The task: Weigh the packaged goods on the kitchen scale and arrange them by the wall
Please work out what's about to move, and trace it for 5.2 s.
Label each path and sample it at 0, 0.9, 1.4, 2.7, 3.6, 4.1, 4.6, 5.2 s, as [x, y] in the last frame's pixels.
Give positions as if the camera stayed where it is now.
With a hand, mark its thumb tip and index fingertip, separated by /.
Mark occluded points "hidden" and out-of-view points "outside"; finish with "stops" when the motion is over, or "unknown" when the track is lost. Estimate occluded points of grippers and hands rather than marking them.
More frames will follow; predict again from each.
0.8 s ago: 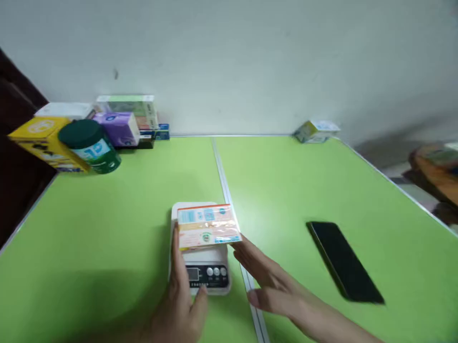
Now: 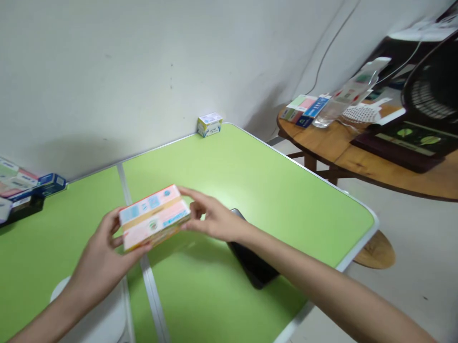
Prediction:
pink and yellow carton: [155, 219] [220, 131] stops
dark green lidded jar: hidden hidden hidden outside [39, 312] [67, 305] [109, 216] [199, 134]
left hand: [148, 242]/[132, 214] [217, 141]/[210, 130] [219, 150]/[204, 137] outside outside/[19, 304] outside/[14, 301] [129, 254]/[124, 233] [213, 149]/[190, 130]
right hand: [179, 231]/[171, 190] [224, 129]/[223, 130] [221, 138]/[224, 130] outside outside/[9, 306] outside/[87, 248] [153, 238]/[152, 189] [205, 162]/[216, 138]

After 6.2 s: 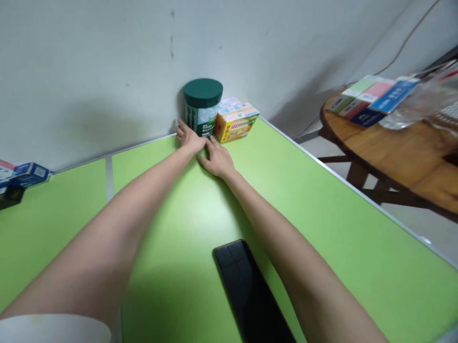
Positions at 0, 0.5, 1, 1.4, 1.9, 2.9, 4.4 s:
yellow cube-shaped box: outside outside outside outside outside outside [173, 117]
left hand: [208, 141]/[187, 118] [74, 325]/[101, 292] outside outside outside outside [171, 143]/[157, 129]
right hand: [199, 159]/[204, 139] [85, 315]/[93, 292] outside outside outside outside [185, 164]/[181, 143]

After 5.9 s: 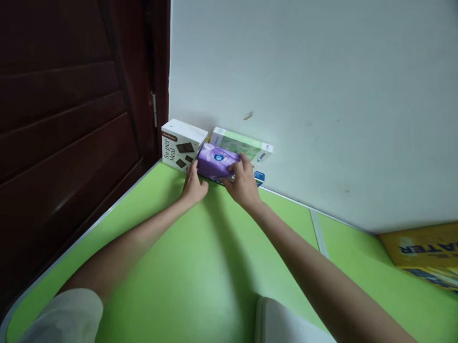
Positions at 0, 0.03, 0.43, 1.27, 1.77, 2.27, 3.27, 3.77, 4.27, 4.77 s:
purple tissue pack: [217, 162] [217, 161] [216, 170] outside outside outside outside outside stops
long black and gold box: [221, 173] [221, 173] [221, 173] [221, 173] [221, 173] [221, 173] [221, 173] [221, 173] [221, 173] [227, 182]
left hand: [204, 183]/[199, 159] [204, 182]/[199, 159] [205, 180]/[195, 157] outside/[248, 281] outside/[383, 329] outside outside outside [212, 196]/[225, 176] [211, 189]/[222, 178]
right hand: [224, 179]/[227, 170] [223, 178]/[227, 170] [229, 183]/[229, 167] outside outside outside outside unknown

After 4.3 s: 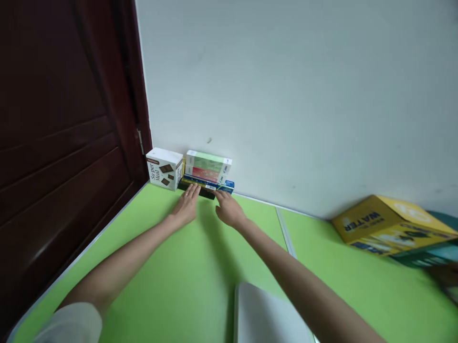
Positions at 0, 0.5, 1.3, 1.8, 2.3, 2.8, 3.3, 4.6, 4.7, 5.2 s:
long black and gold box: [200, 190] [207, 194] outside outside outside [421, 268] [412, 272] stops
long light green box: [209, 163] [209, 163] [209, 163] [209, 163] [209, 163] [209, 163] [209, 163] [217, 165] [229, 172] outside
left hand: [192, 206]/[201, 188] [194, 201]/[202, 191] outside/[242, 317] unknown
right hand: [219, 207]/[213, 192] [214, 201]/[213, 195] outside outside outside [454, 303]/outside [451, 307]/[435, 285] [231, 171]/[231, 163] [245, 179]/[244, 170] outside/[323, 328]

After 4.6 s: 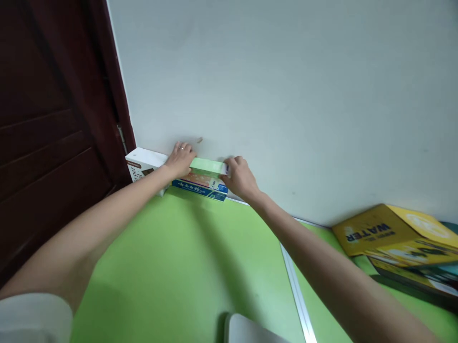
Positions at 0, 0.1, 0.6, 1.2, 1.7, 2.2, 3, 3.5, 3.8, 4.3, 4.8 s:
long light green box: [206, 168] [219, 176] outside outside [423, 307] [426, 272] [417, 271] stops
long pink box: [203, 180] [203, 180] [203, 180] [203, 180] [203, 180] [203, 180] [203, 180] [199, 176] [231, 222] outside outside
left hand: [188, 167]/[194, 157] [196, 178]/[202, 165] outside/[255, 337] outside [437, 326]/[420, 300] [395, 273]/[405, 257] [200, 197]/[206, 179] [190, 183]/[195, 174] [200, 220]/[207, 207] outside/[226, 303] outside
right hand: [222, 175]/[221, 165] [236, 187]/[236, 175] outside outside outside outside [244, 216]/[238, 200] [213, 187]/[214, 176] [250, 236]/[248, 225] outside outside

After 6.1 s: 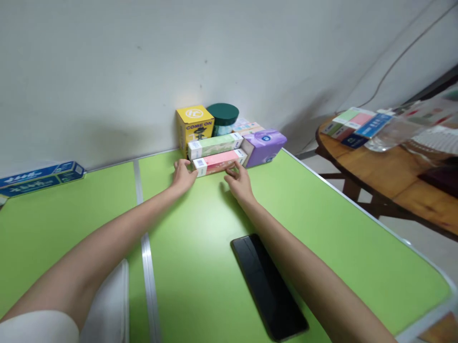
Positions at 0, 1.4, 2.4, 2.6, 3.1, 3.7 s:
blue toothpaste box: [39, 178] [54, 201] [56, 319] [53, 319] [226, 194] [237, 170]
left hand: [197, 172]/[193, 164] [40, 217]/[41, 199] unknown
right hand: [227, 176]/[232, 161] [89, 196]/[92, 194] [135, 311]/[134, 256] [133, 309]/[127, 272] [262, 195]/[259, 177] [258, 169]/[262, 160]

